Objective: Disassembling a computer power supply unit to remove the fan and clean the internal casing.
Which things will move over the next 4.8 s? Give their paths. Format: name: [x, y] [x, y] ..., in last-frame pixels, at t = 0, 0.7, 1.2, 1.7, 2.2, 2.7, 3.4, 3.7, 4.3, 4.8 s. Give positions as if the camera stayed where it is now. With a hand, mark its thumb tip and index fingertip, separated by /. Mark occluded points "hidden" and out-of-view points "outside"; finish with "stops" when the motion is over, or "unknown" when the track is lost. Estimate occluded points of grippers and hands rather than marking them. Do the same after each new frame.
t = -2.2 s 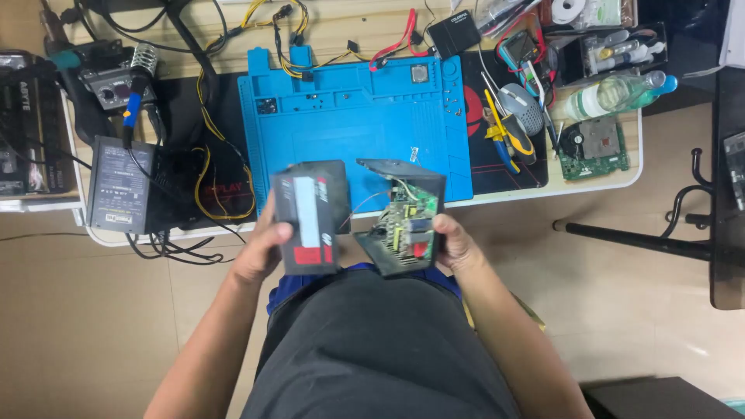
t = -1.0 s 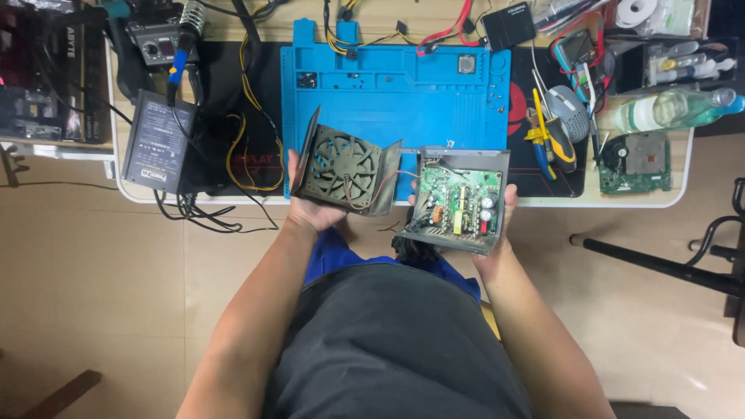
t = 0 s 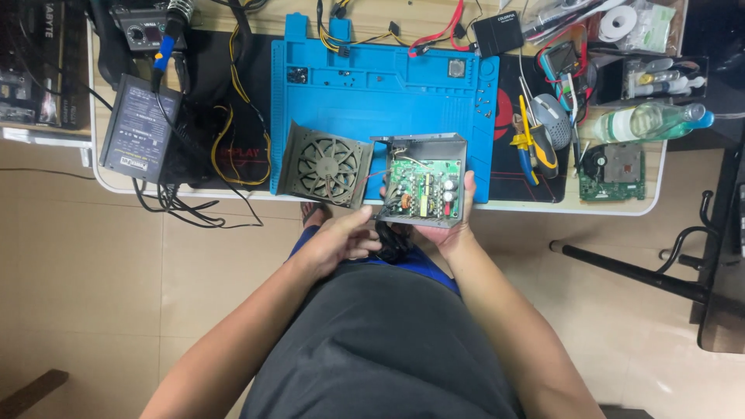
power supply base with circuit board: [423, 182] [414, 180] [413, 177] [410, 174] [412, 171] [412, 170] [412, 167] [411, 169] [415, 174] [442, 191]
left hand: [371, 206]/[370, 221] [386, 223]/[380, 223] [387, 182]/[386, 184] [387, 241]/[375, 234] [391, 230]/[373, 199] [395, 220]/[381, 194] [397, 207]/[383, 189] [392, 220]/[380, 199] [307, 213]/[313, 212] [306, 207]/[317, 202]
right hand: [474, 167]/[409, 156] [458, 172]/[450, 175] [447, 164]/[438, 169] [451, 161]/[452, 160] [383, 170]/[389, 173] [384, 166]/[389, 170] [385, 170]/[384, 170] [427, 177]/[425, 167] [444, 207]/[438, 204] [470, 229]/[465, 225]

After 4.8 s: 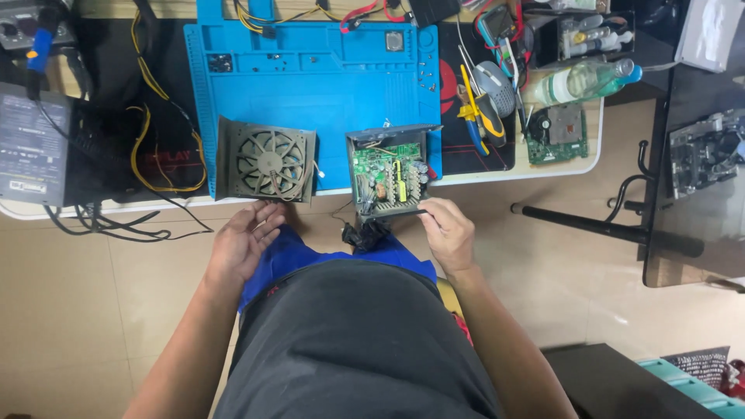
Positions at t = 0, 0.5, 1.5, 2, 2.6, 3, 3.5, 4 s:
power supply base with circuit board: [391, 173] [410, 179] [419, 184] [420, 183] [429, 197] [464, 251] [464, 243] [400, 245]
left hand: [252, 207]/[265, 200] [260, 209]/[277, 203] [269, 217]/[285, 212] [348, 238]/[341, 214] [409, 236]/[393, 200] [438, 273]/[425, 258] [457, 269]/[436, 262] [397, 280]/[365, 266]
right hand: [423, 210]/[418, 207] [433, 222]/[429, 219] [439, 226]/[437, 224] [439, 228]/[438, 226] [441, 246]/[442, 242] [441, 321]/[451, 319] [426, 289]/[439, 275] [400, 267]/[397, 261]

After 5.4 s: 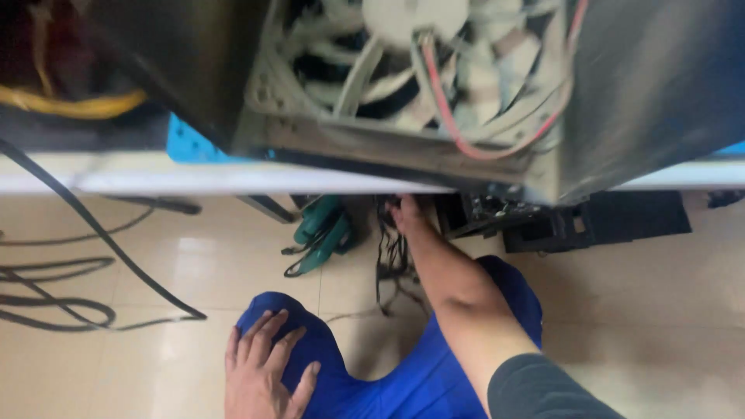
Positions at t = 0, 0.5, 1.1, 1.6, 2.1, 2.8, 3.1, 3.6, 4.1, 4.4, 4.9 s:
power supply cover with fan: [413, 64] [413, 64] [413, 64] [413, 64] [413, 64] [517, 23] [541, 16] outside outside hidden outside
left hand: [317, 362]/[303, 327] [315, 359]/[300, 329] [303, 345]/[294, 320] outside unknown
right hand: [397, 189]/[398, 186] [404, 168]/[404, 172] [382, 216]/[377, 225] [421, 348]/[410, 332] outside outside outside unknown

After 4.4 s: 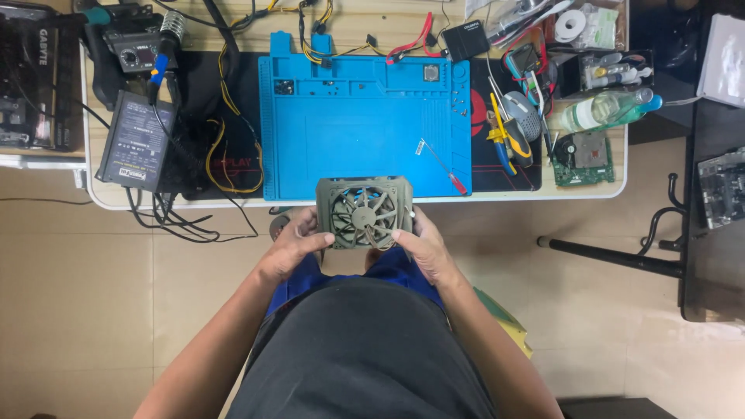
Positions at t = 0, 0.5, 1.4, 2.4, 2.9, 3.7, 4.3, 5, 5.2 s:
power supply cover with fan: [364, 213] [363, 205] [371, 181] [332, 180] [358, 179] [358, 180] [366, 177] [361, 177] [359, 176]
small red-handled screwdriver: [449, 173] [449, 173] [449, 173] [448, 170] [445, 166] [435, 167] stops
yellow and black screwdriver: [516, 136] [516, 136] [516, 136] [516, 136] [516, 136] [529, 133] [360, 187] [337, 186] [319, 189]
left hand: [338, 236]/[336, 205] [334, 224]/[330, 198] [361, 222]/[360, 199] [278, 165]/[285, 168] [309, 163]/[322, 165] [316, 171]/[325, 168] [329, 182]/[321, 178] [325, 178]/[315, 180] [328, 182]/[316, 182]
right hand: [388, 231]/[393, 199] [389, 221]/[389, 194] [383, 199]/[393, 173] [444, 187]/[457, 171] [447, 179]/[456, 175] [523, 151]/[539, 137] [359, 201]/[371, 176] [333, 199]/[338, 174] [314, 203]/[318, 177]

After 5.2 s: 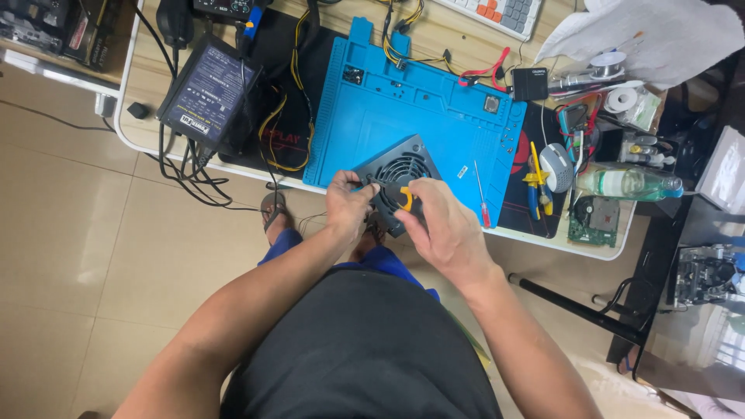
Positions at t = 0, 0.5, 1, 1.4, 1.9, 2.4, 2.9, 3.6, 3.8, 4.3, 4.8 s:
power supply cover with fan: [396, 182] [386, 174] [385, 174] [393, 177] [393, 178] [390, 177] [383, 181] [405, 154] [401, 161] [415, 168] [412, 181]
yellow and black screwdriver: [407, 199] [378, 194] [375, 196] [401, 180] [406, 176] [400, 178] [391, 186] [399, 192] [412, 185] [448, 210] [482, 233]
left hand: [378, 183]/[364, 179] [373, 183]/[362, 180] [378, 184]/[366, 180] [382, 183]/[372, 181] [381, 183]/[372, 182] [381, 184]/[370, 181] [373, 189]/[357, 181] [370, 182]/[365, 182] [369, 183]/[363, 181] [370, 178]/[357, 183] [372, 167]/[371, 165]
right hand: [398, 211]/[411, 187] [375, 204]/[394, 194] [376, 198]/[396, 193] [389, 182]/[419, 182] [392, 180]/[423, 179] [391, 180]/[412, 179] [394, 192]/[385, 160] [399, 197]/[398, 158] [401, 194]/[417, 166] [419, 201]/[411, 194] [489, 240]/[500, 226]

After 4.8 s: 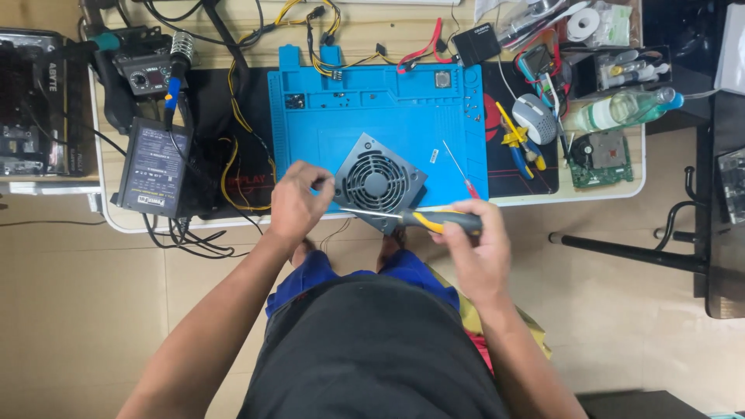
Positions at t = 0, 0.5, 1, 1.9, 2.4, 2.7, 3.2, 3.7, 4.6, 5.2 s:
yellow and black screwdriver: [433, 220] [461, 261] [466, 254] [462, 196] [450, 176] [424, 181] [432, 174] [431, 171] [431, 180] [442, 172]
left hand: [330, 183]/[329, 181] [308, 110]/[318, 114] [302, 114]/[303, 110] [384, 219]/[345, 154] [401, 231]/[361, 159] [398, 226]/[363, 158] [399, 228]/[364, 158] [399, 229]/[364, 159] [400, 231]/[365, 159] [416, 183]/[412, 178]
right hand: [446, 224]/[456, 206] [479, 270]/[482, 262] [470, 267]/[485, 253] [459, 203]/[481, 187] [432, 178]/[465, 171] [424, 188]/[444, 186] [436, 184]/[439, 179] [445, 179]/[444, 169] [432, 189]/[424, 153] [441, 183]/[449, 156]

